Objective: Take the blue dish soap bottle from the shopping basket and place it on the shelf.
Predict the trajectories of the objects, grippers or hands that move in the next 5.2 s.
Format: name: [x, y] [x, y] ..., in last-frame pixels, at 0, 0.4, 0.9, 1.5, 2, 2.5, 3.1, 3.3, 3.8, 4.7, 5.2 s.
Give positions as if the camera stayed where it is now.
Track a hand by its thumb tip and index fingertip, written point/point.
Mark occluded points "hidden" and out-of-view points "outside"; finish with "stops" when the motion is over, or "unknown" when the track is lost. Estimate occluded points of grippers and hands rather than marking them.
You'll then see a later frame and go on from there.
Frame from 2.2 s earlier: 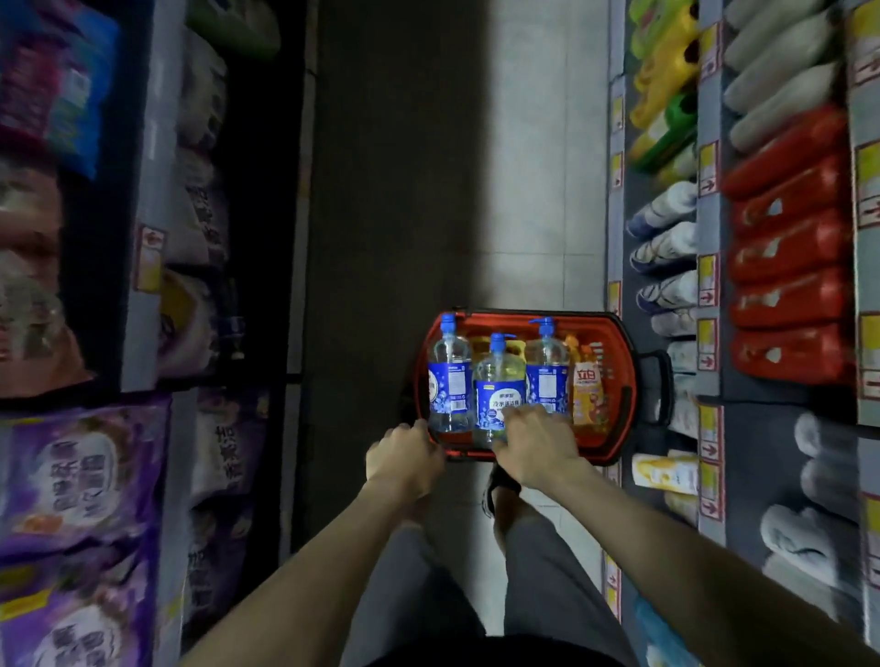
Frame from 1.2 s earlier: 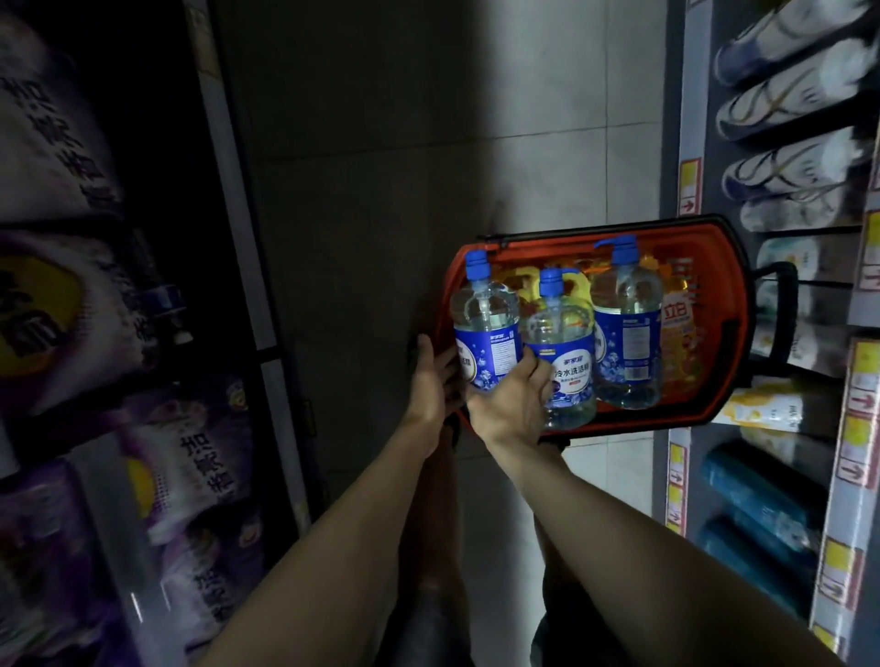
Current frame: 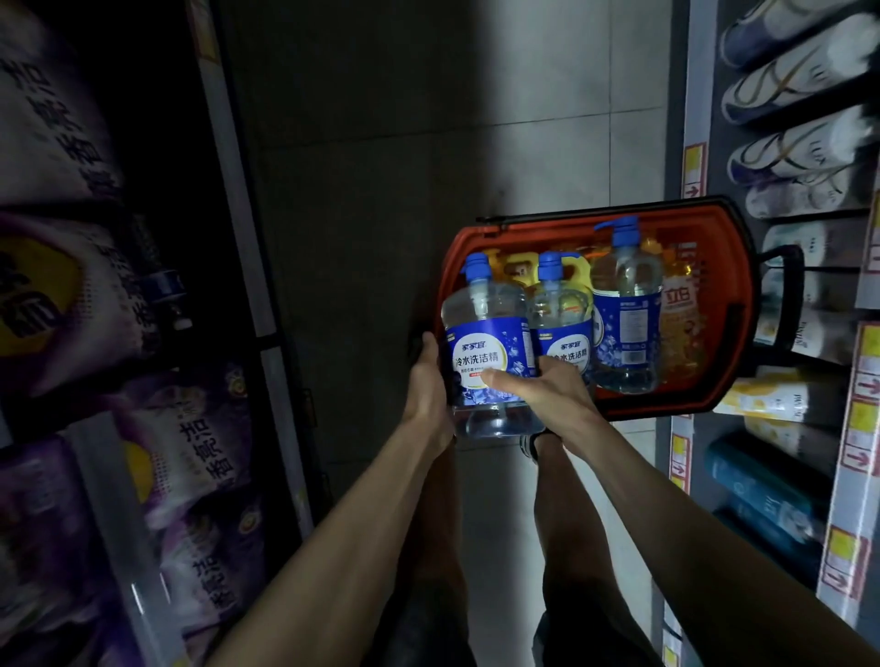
clear dish soap bottle with blue label and pump: [488, 355] [542, 394] hidden hidden hidden hidden hidden hidden hidden hidden hidden
right hand: [484, 379]/[499, 373] [532, 448]/[551, 391] unknown

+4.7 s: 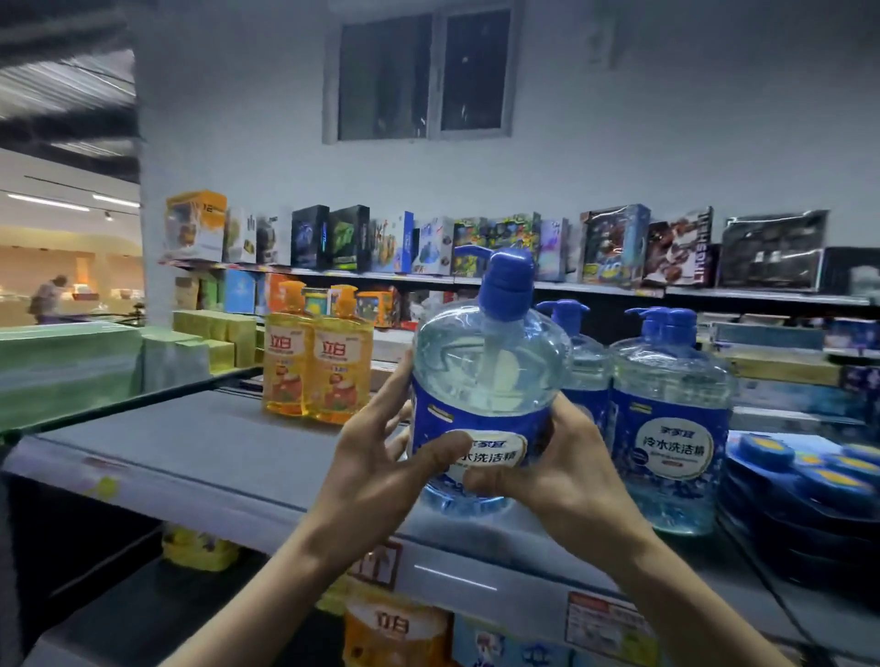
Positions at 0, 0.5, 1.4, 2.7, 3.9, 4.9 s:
clear dish soap bottle with blue label and pump: [484, 406] [407, 413] [426, 401] [422, 386] [772, 584] hidden
left hand: [471, 441]/[436, 347] [444, 420]/[419, 349] [451, 441]/[444, 420] [450, 448]/[443, 430] unknown
right hand: [467, 488]/[492, 403] [443, 465]/[448, 409] [449, 455]/[498, 470] [447, 458]/[490, 460] unknown

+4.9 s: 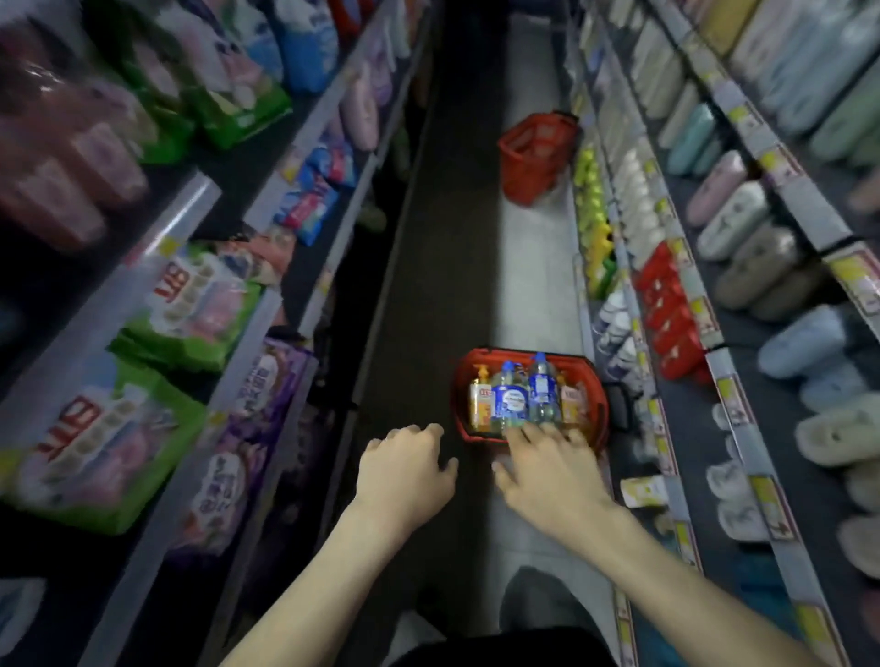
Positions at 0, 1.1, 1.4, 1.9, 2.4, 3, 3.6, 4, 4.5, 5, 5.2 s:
clear dish soap bottle with blue label and pump: [542, 391] [542, 391] [542, 391] [542, 391] [541, 384] [539, 395] [542, 397] [546, 398] [556, 364] [564, 275] [569, 224]
left hand: [457, 453]/[441, 425] [506, 371]/[500, 375] [491, 356]/[484, 360] [497, 375]/[490, 378] [541, 382]/[532, 383] [562, 382]/[531, 388] [563, 385]/[532, 384] [560, 384]/[542, 384] [565, 339]/[552, 350] [575, 237]/[570, 262] [573, 187]/[573, 207]
right hand: [496, 468]/[514, 453] [538, 388]/[546, 390] [522, 375]/[532, 375] [523, 388]/[533, 384] [547, 389]/[561, 381] [558, 396]/[558, 397] [564, 401]/[561, 405] [564, 377]/[558, 388] [571, 343]/[560, 353] [573, 249]/[569, 260] [577, 199]/[576, 205]

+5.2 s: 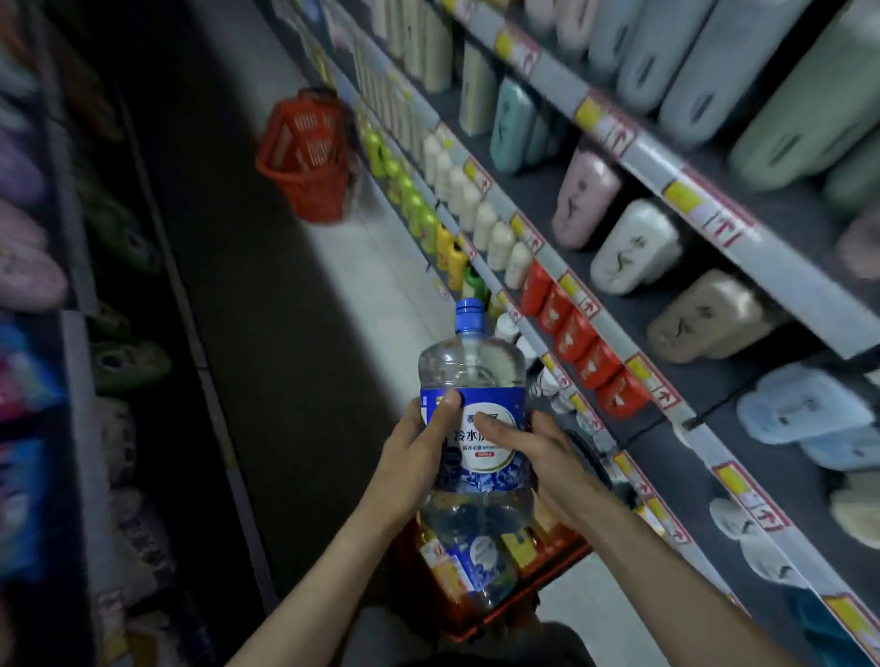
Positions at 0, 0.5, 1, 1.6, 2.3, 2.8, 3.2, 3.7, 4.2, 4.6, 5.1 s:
clear dish soap bottle with blue label and pump: [473, 429] [426, 330] outside hidden hidden hidden hidden hidden hidden hidden hidden
left hand: [455, 392]/[465, 400] [359, 296]/[370, 268] unknown
right hand: [481, 425]/[471, 406] [424, 334]/[415, 273] unknown

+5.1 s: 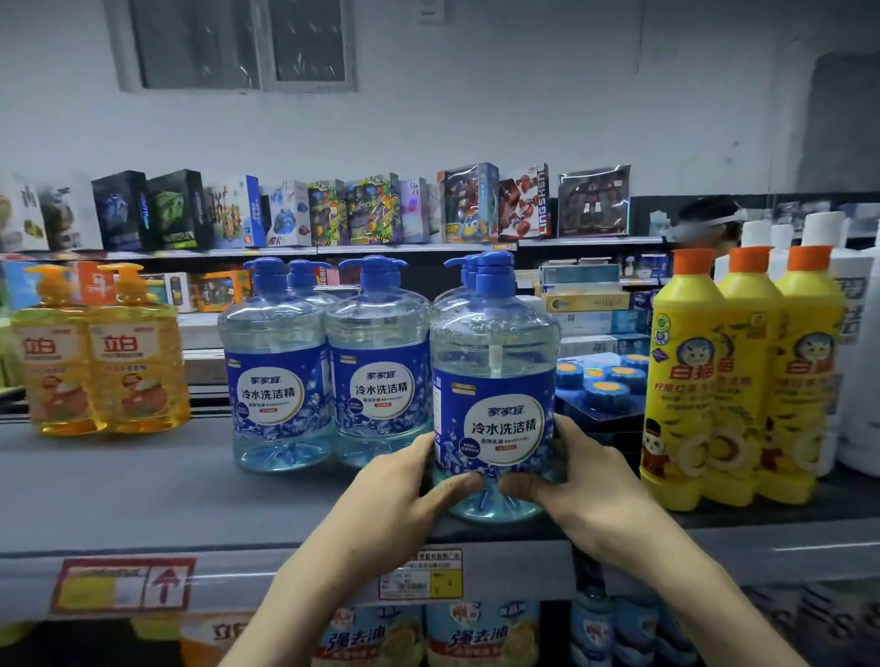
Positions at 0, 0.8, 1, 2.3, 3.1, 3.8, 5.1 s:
left hand: [480, 473]/[467, 443] [519, 537]/[470, 466] outside/[625, 564] unknown
right hand: [492, 483]/[516, 422] [621, 548]/[607, 481] outside/[760, 577] unknown

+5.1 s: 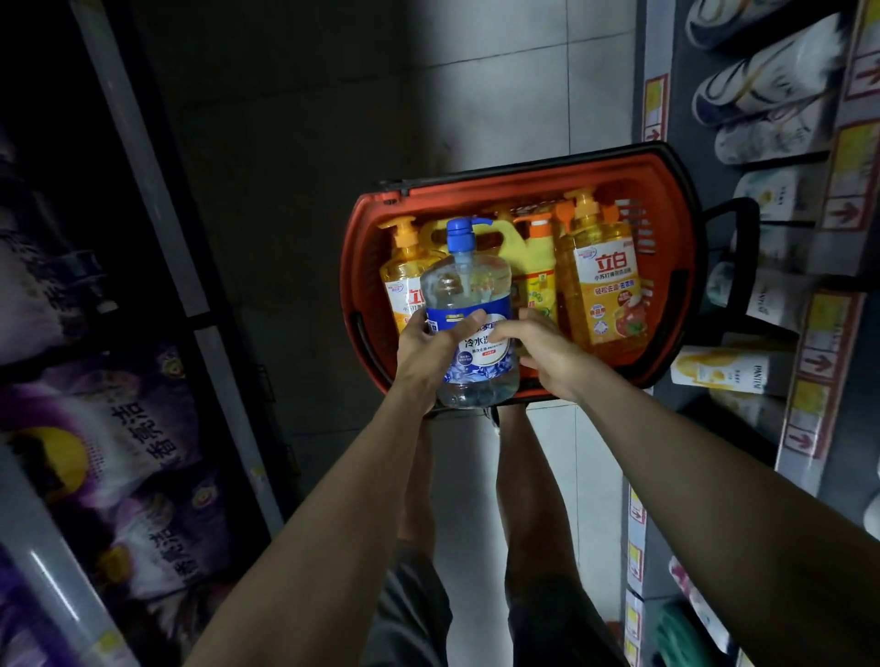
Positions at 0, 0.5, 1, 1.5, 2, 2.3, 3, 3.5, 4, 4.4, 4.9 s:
clear dish soap bottle with blue label and pump: [470, 327] [497, 350] hidden hidden hidden hidden hidden hidden hidden hidden hidden
left hand: [486, 319]/[458, 314] [500, 343]/[481, 330] unknown
right hand: [489, 341]/[497, 330] [501, 376]/[520, 305] unknown

